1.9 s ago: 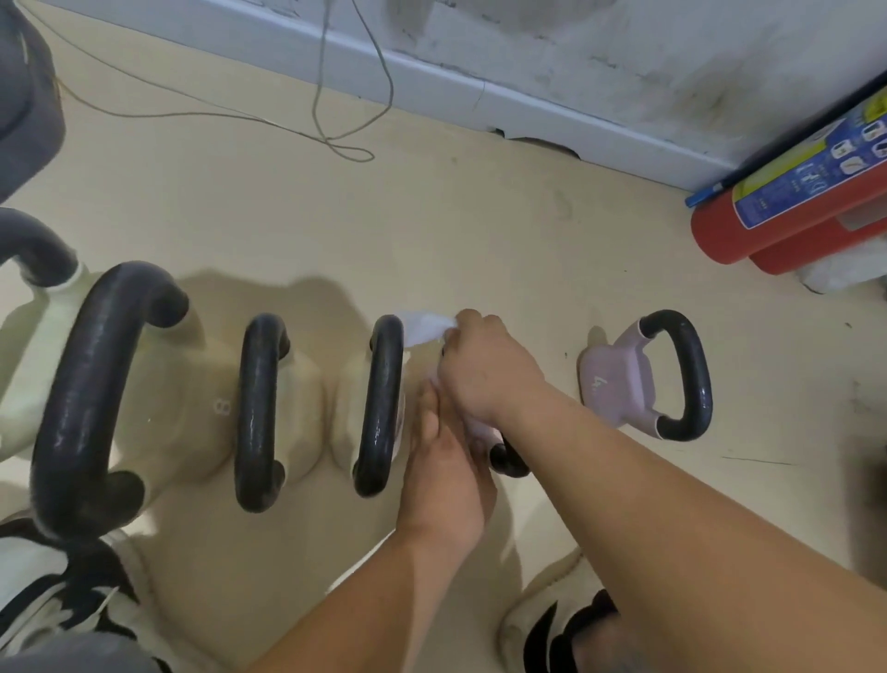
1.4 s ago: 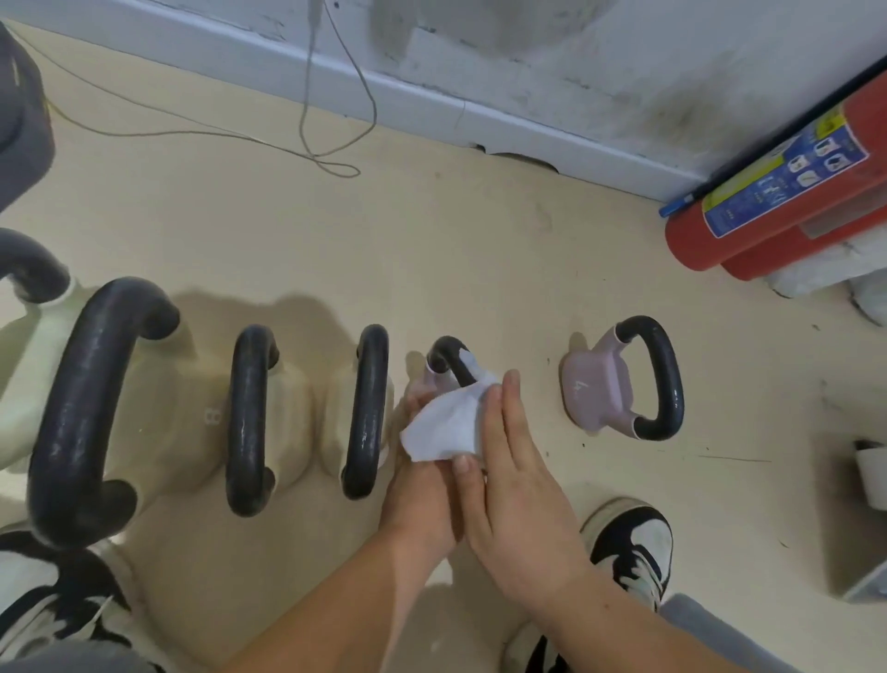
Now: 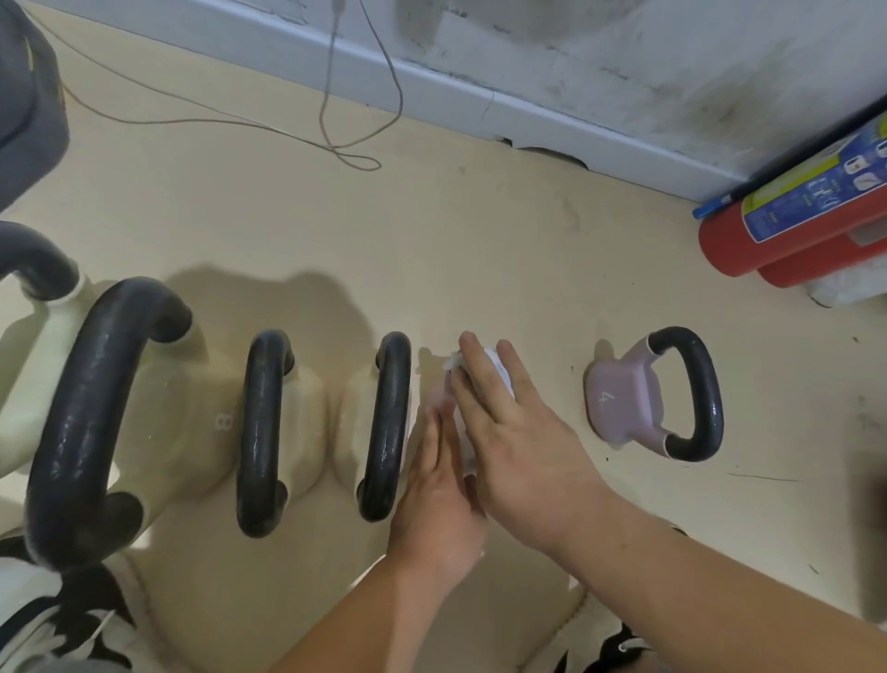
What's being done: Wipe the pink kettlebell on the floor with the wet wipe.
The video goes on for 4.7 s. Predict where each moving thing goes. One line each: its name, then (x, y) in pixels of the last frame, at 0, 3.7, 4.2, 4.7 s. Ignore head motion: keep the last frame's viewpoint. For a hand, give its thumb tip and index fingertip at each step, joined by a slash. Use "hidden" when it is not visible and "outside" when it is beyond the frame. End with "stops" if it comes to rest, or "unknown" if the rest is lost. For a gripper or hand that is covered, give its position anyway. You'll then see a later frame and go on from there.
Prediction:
white wet wipe: (485, 369) (462, 348) (490, 412) (487, 415)
left hand: (477, 474)/(445, 402) (462, 424)/(469, 401) (465, 473)/(445, 396) (506, 450)/(493, 403)
right hand: (465, 440)/(462, 384) (468, 374)/(465, 352) (483, 460)/(501, 363) (479, 420)/(514, 381)

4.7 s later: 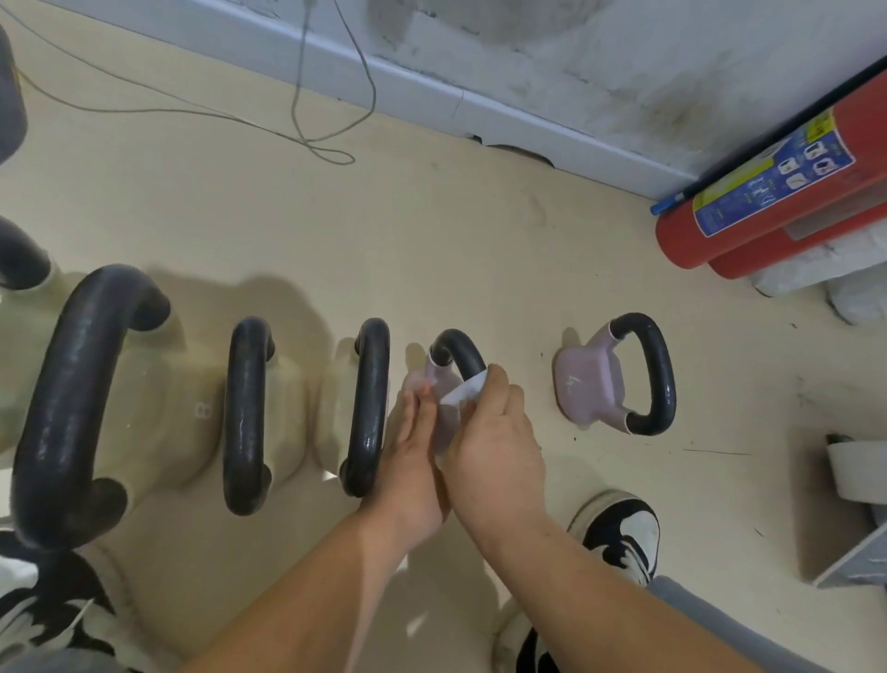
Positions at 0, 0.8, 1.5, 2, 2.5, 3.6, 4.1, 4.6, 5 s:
white wet wipe: (462, 395) (488, 422) (479, 410) (472, 401) hidden hidden (488, 424) (493, 474) (496, 417)
pink kettlebell with black handle: (448, 389) (448, 389) (448, 389) (448, 389) (448, 389) (448, 389) (448, 389) (448, 389) (482, 388)
left hand: (480, 427)/(467, 386) (430, 473)/(425, 376) (420, 478)/(427, 386) (440, 390)/(442, 370) (449, 440)/(449, 412) (430, 458)/(432, 376) (491, 432)/(478, 408) (452, 468)/(434, 399) (496, 442)/(470, 403)
right hand: (454, 399)/(486, 364) (476, 446)/(489, 400) (448, 353)/(437, 353) (455, 403)/(485, 364) (430, 360)/(431, 341) (453, 370)/(460, 339) (460, 439)/(499, 387) (481, 475)/(486, 440) (480, 414)/(492, 425)

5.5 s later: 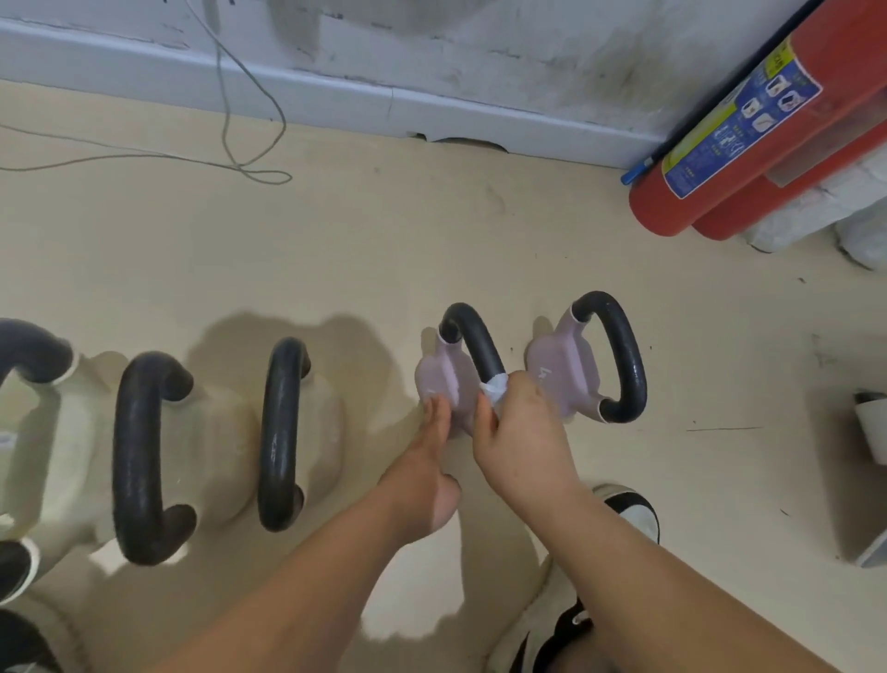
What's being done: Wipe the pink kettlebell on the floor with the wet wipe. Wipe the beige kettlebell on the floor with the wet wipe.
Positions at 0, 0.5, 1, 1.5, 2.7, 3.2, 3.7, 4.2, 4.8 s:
white wet wipe: (493, 389) (514, 385) (482, 547) (321, 644) (387, 444) (397, 436) (439, 415) (423, 403) (385, 337)
pink kettlebell with black handle: (459, 369) (485, 363) (483, 374) stops
small beige kettlebell with black handle: (295, 436) (295, 436) (295, 436) (295, 436) (303, 434) (324, 431) (380, 405) (395, 411) (382, 414)
left hand: (475, 445)/(455, 399) (452, 453)/(460, 380) (440, 521)/(456, 524) (328, 631)/(344, 606) (321, 457)/(280, 469) (336, 442)/(267, 405) (371, 420)/(327, 389) (387, 408)/(338, 350) (375, 417)/(327, 351)
right hand: (478, 391)/(494, 396) (498, 388)/(513, 393) (518, 444)/(510, 457) (275, 525)/(294, 570) (394, 419)/(388, 427) (409, 413)/(390, 422) (463, 389)/(425, 394) (444, 391)/(418, 388) (376, 341)/(368, 330)

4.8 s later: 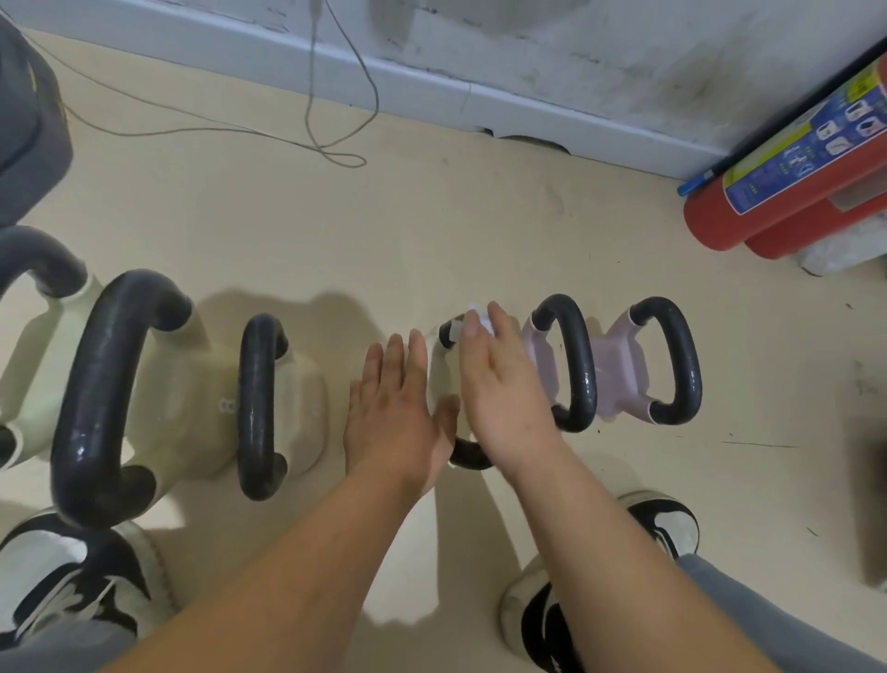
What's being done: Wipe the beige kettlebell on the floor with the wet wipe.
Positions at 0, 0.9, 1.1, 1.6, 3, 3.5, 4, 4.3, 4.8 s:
white wet wipe: (474, 319) (381, 354) (375, 338) (381, 348) (403, 359) (396, 345) (388, 330) (417, 324) (393, 337)
small beige kettlebell with black handle: (446, 393) (355, 394) stops
left hand: (446, 393)/(406, 328) (391, 370)/(399, 379) (418, 382)/(393, 310) (393, 377)/(368, 350) (414, 406)/(363, 339) (384, 344)/(382, 327) (382, 397)/(352, 303) (382, 355)/(384, 338) (382, 391)/(363, 298)
right hand: (470, 321)/(455, 312) (452, 330)/(380, 387) (477, 320)/(410, 341) (421, 378)/(396, 402) (431, 317)/(399, 326) (430, 351)/(399, 368) (419, 342)/(380, 370) (429, 341)/(388, 365) (425, 338)/(390, 369)

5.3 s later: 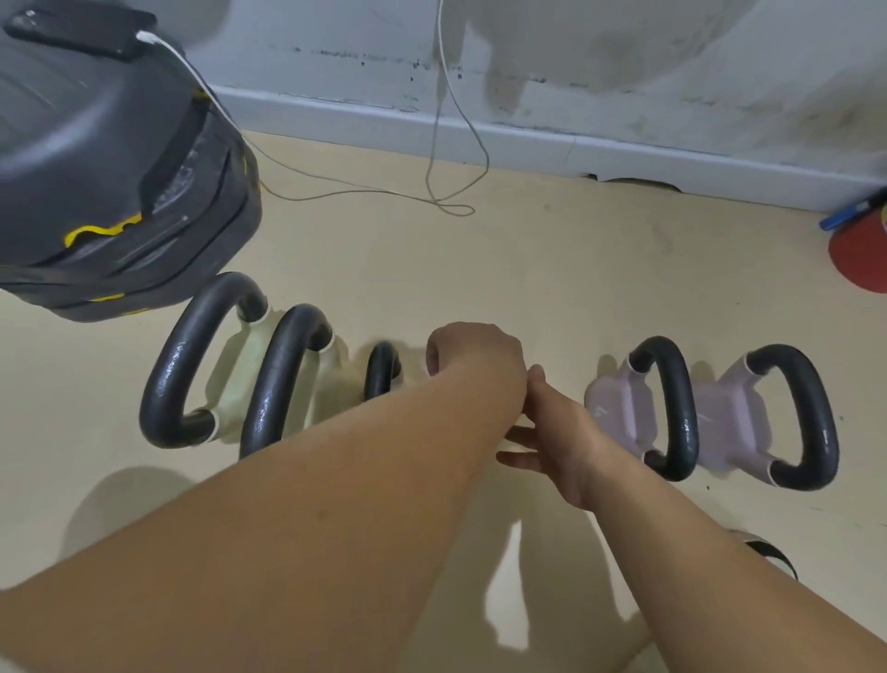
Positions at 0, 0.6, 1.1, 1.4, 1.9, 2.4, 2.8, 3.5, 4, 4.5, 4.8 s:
white wet wipe: (486, 398) (485, 437) (461, 493) (468, 498) (481, 445) (456, 381) (439, 337) (463, 347) (452, 343) (442, 339) (452, 341)
left hand: (483, 379)/(482, 376) (483, 434)/(461, 417) (456, 492)/(445, 477) (451, 500)/(457, 508) (473, 486)/(464, 421) (498, 443)/(479, 374) (508, 372)/(494, 372) (488, 450)/(514, 411) (490, 368)/(487, 358) (482, 421)/(483, 372) (489, 369)/(489, 365)
right hand: (529, 370)/(486, 395) (502, 382)/(476, 402) (500, 375)/(479, 398) (494, 379)/(476, 399) (495, 378)/(473, 400) (499, 382)/(474, 410) (516, 370)/(485, 395) (520, 364)/(479, 396) (517, 366)/(478, 396) (518, 366)/(474, 399) (499, 379)/(469, 391)

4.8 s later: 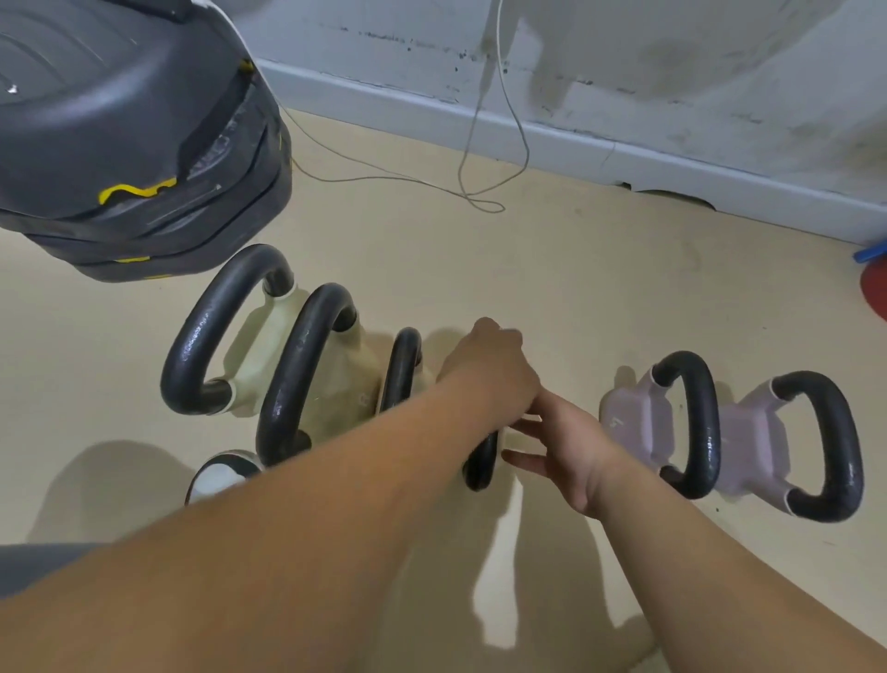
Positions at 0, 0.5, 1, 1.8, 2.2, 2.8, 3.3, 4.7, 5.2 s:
white wet wipe: (480, 335) (494, 339) (507, 366) (484, 453) (472, 457) hidden hidden hidden hidden
small beige kettlebell with black handle: (478, 426) (478, 426) (478, 426) (478, 426) (478, 426) (478, 426) (478, 426) (558, 395) (617, 418)
left hand: (513, 367)/(512, 363) (508, 403)/(512, 334) (499, 463)/(522, 395) (503, 445)/(503, 416) (508, 484)/(464, 422) (509, 384)/(503, 376) (424, 578)/(447, 536) (583, 434)/(596, 427) (609, 433)/(636, 433)
right hand: (522, 378)/(490, 387) (518, 397)/(489, 402) (536, 385)/(493, 403) (527, 384)/(489, 403) (530, 377)/(488, 403) (581, 381)/(516, 407) (527, 385)/(503, 415) (571, 350)/(561, 388) (619, 358)/(614, 403)

